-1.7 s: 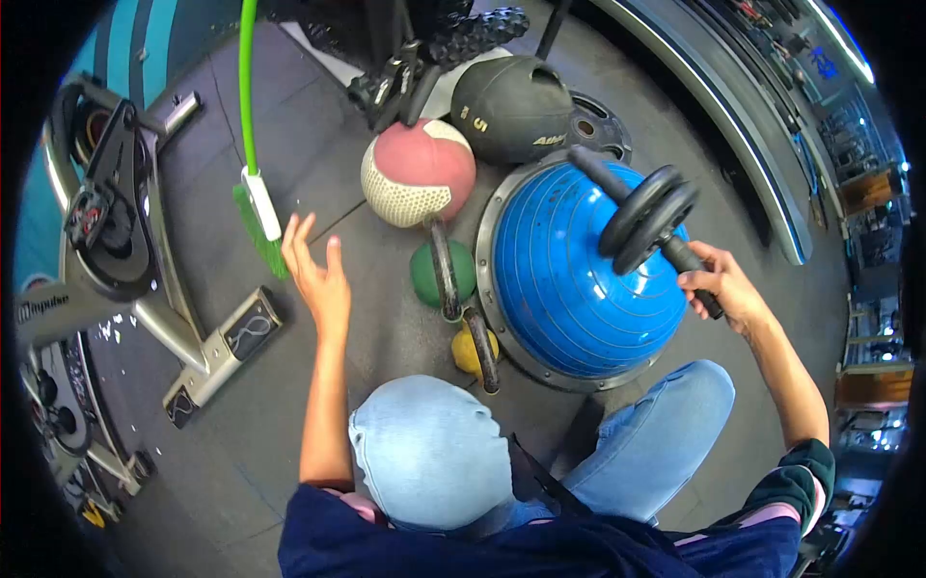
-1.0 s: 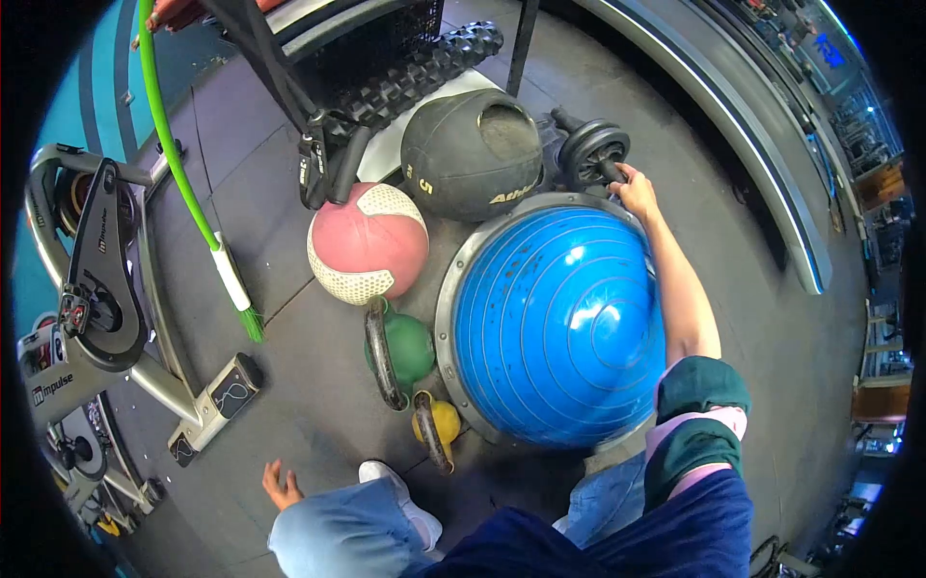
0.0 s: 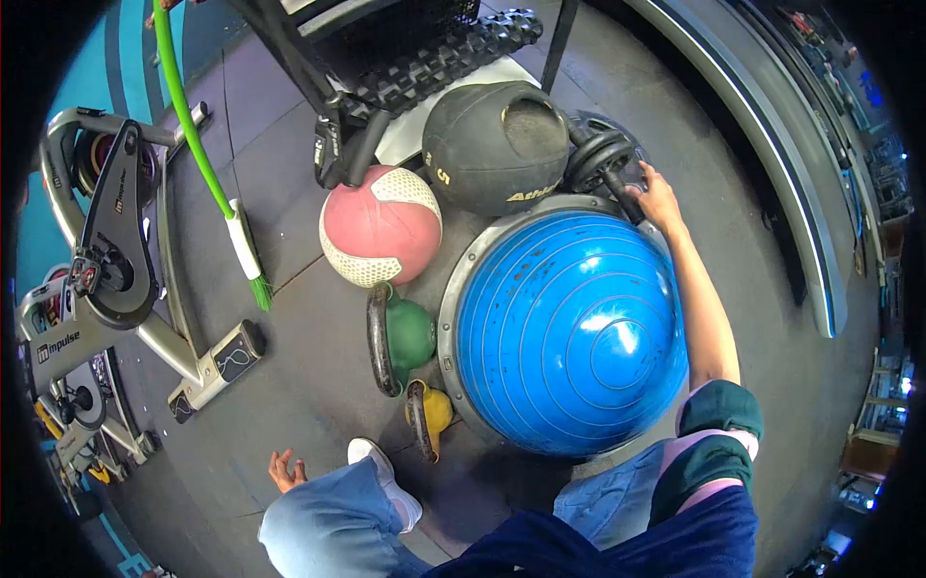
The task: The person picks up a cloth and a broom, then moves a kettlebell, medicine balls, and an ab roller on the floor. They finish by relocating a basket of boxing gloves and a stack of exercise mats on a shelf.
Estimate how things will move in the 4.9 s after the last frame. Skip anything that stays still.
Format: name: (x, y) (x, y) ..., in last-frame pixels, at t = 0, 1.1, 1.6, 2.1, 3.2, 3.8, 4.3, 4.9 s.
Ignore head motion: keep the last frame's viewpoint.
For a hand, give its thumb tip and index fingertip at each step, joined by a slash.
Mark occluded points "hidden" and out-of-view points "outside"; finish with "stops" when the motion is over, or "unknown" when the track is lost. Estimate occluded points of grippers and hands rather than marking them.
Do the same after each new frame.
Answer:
black knobbly foam roller: (446, 64) (446, 64) (446, 64) (446, 64) (273, 59) (249, 54) (221, 45) (195, 35)
left hand: (298, 461)/(289, 452) (98, 440)/(95, 420) (88, 362)/(90, 349) (111, 268)/(116, 262) (155, 163)/(162, 162) (218, 108)/(221, 108) (208, 113)/(213, 113) unknown
right hand: (626, 190)/(641, 160) (233, 352)/(238, 319) (222, 187)/(229, 172) (309, 149)/(292, 116) (251, 54)/(261, 32) (255, 43)/(269, 32) (248, 44)/(259, 31) (131, 186)/(143, 192)

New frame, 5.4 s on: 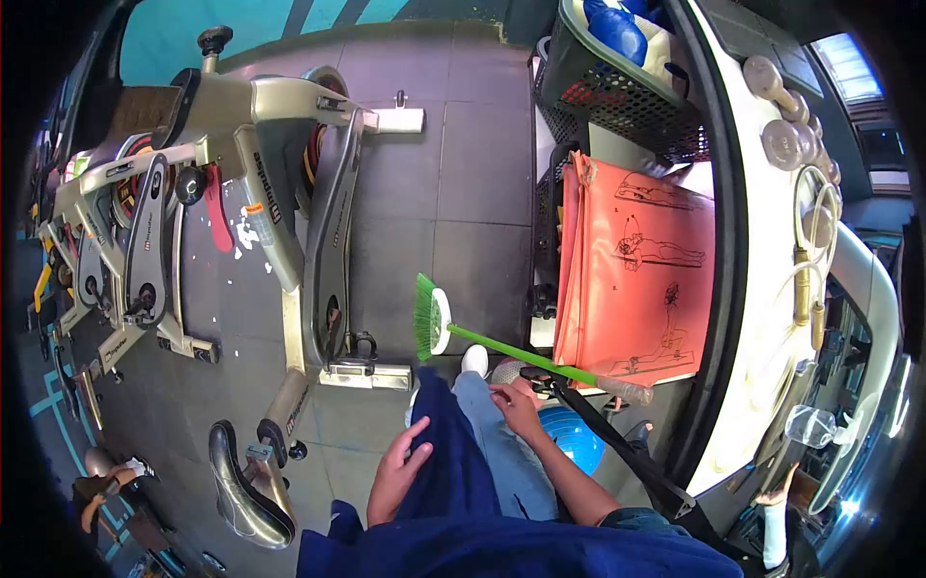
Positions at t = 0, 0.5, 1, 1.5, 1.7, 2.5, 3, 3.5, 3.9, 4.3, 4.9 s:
gray basket of blue boxing gloves: (622, 72) (622, 72) (622, 72) (622, 72) (622, 72) (623, 27) (625, 7) (630, 17) stops
left hand: (430, 445)/(425, 421) (430, 330)/(427, 314) (462, 302)/(458, 295) (461, 273)/(461, 269) (455, 252)/(454, 250) (644, 48)/(601, 7) (641, 24)/outside (460, 179)/(441, 179) (436, 232)/(433, 231) (440, 224)/(438, 224) (438, 223)/(436, 224)
right hand: (494, 397)/(492, 386) (515, 212)/(514, 204) (546, 133)/(568, 130) (558, 120)/(573, 124) (541, 125)/(542, 123) (675, 76)/(682, 83) (686, 65)/(688, 72) (544, 102)/(560, 110) (566, 128)/(570, 134) (550, 113)/(572, 120) (546, 99)/(556, 98)

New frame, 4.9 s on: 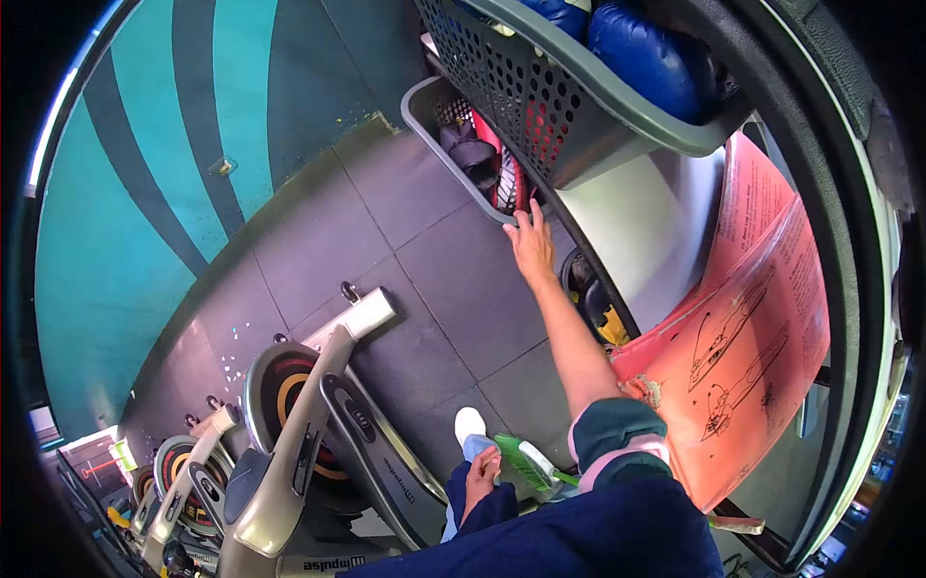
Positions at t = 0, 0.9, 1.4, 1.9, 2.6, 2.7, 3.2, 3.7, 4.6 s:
green broom: (566, 478) (566, 478) (566, 478) (566, 478) (566, 478) (566, 478) (566, 478) (566, 478) (656, 485)
gray basket of dark and red gear: (466, 147) (499, 174) stops
stack of coral exercise mats: (731, 354) (731, 354) (731, 354) (712, 424) (719, 398) (718, 402) (728, 388) (712, 357) (706, 377)
left hand: (496, 458)/(492, 448) (493, 474)/(493, 465) (658, 392)/(614, 347) (710, 407)/(679, 378) (649, 434)/(642, 419) (644, 438)/(643, 423) (669, 410)/(630, 394) (633, 342)/(581, 324) (639, 497)/(648, 481)
right hand: (508, 226)/(518, 212) (505, 308)/(512, 285) (734, 487)/(763, 467) (719, 473)/(752, 465) (689, 475)/(722, 446) (671, 483)/(712, 448) (747, 474)/(780, 438) (697, 436)/(729, 400) (725, 490)/(729, 484)

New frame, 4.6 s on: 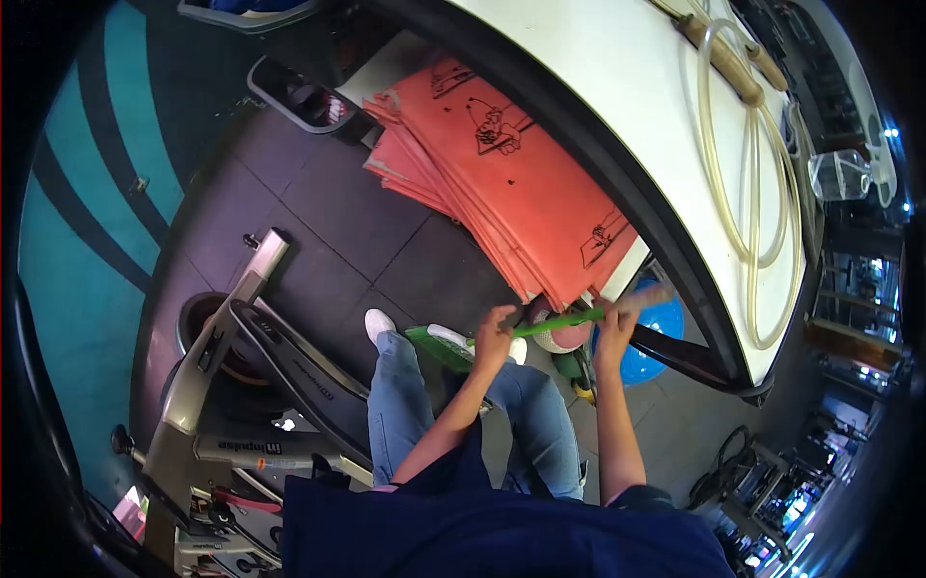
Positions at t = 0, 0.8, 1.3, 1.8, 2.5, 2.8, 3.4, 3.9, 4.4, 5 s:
green broom: (547, 325) (285, 163) (327, 135) (339, 128) (446, 213) stops
stack of coral exercise mats: (499, 173) (499, 173) (494, 154) (497, 153) (524, 147) (527, 156) (527, 164) (527, 138) (533, 140) (523, 128)
left hand: (510, 329)/(512, 309) (305, 174)/(303, 156) (343, 135)/(327, 134) (345, 137)/(338, 135) (376, 118)/(381, 105) (363, 103)/(373, 94) (394, 110)/(393, 104) (394, 119)/(394, 110) (392, 134)/(395, 127) (374, 122)/(375, 111)
right hand: (608, 301)/(614, 296) (389, 291)/(391, 251) (485, 266)/(524, 199) (490, 264)/(524, 202) (492, 257)/(531, 216) (613, 259)/(629, 241) (646, 236)/(650, 222) (656, 182)/(648, 172) (636, 198)/(627, 185) (614, 186)/(607, 174)

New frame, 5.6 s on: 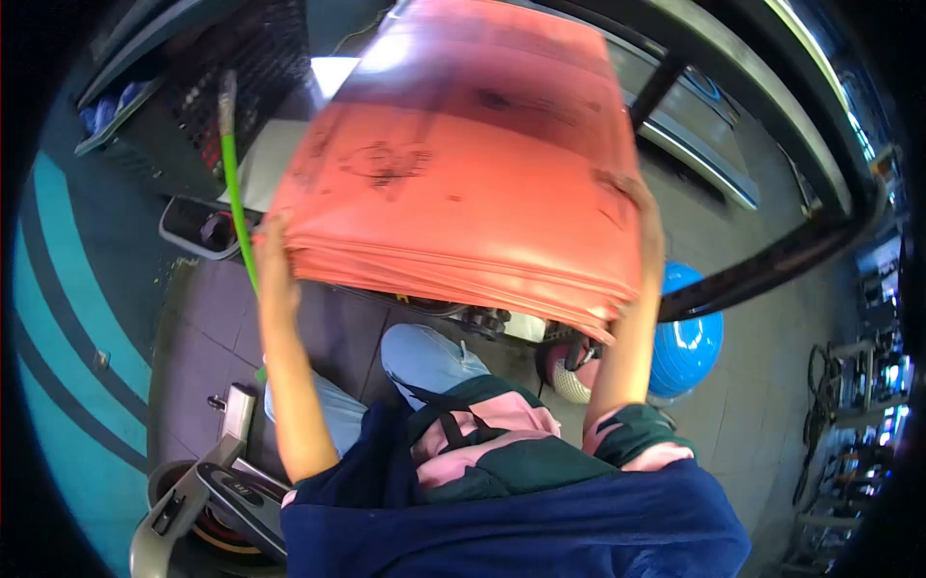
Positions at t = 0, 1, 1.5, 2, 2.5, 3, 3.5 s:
stack of coral exercise mats: (463, 173) (403, 177) (394, 149) (397, 154) (388, 160) (326, 171) (326, 171)
left hand: (283, 214)/(286, 210) (217, 220)/(229, 212) (207, 199)/(209, 196) (238, 202)/(222, 203) (233, 219)/(218, 235) (300, 396)/(269, 398) (312, 433)/(285, 431)
right hand: (620, 176)/(606, 165) (542, 205)/(531, 199) (529, 165)/(520, 154) (535, 179)/(502, 166) (532, 189)/(532, 161) (514, 245)/(527, 203) (517, 250)/(527, 217)

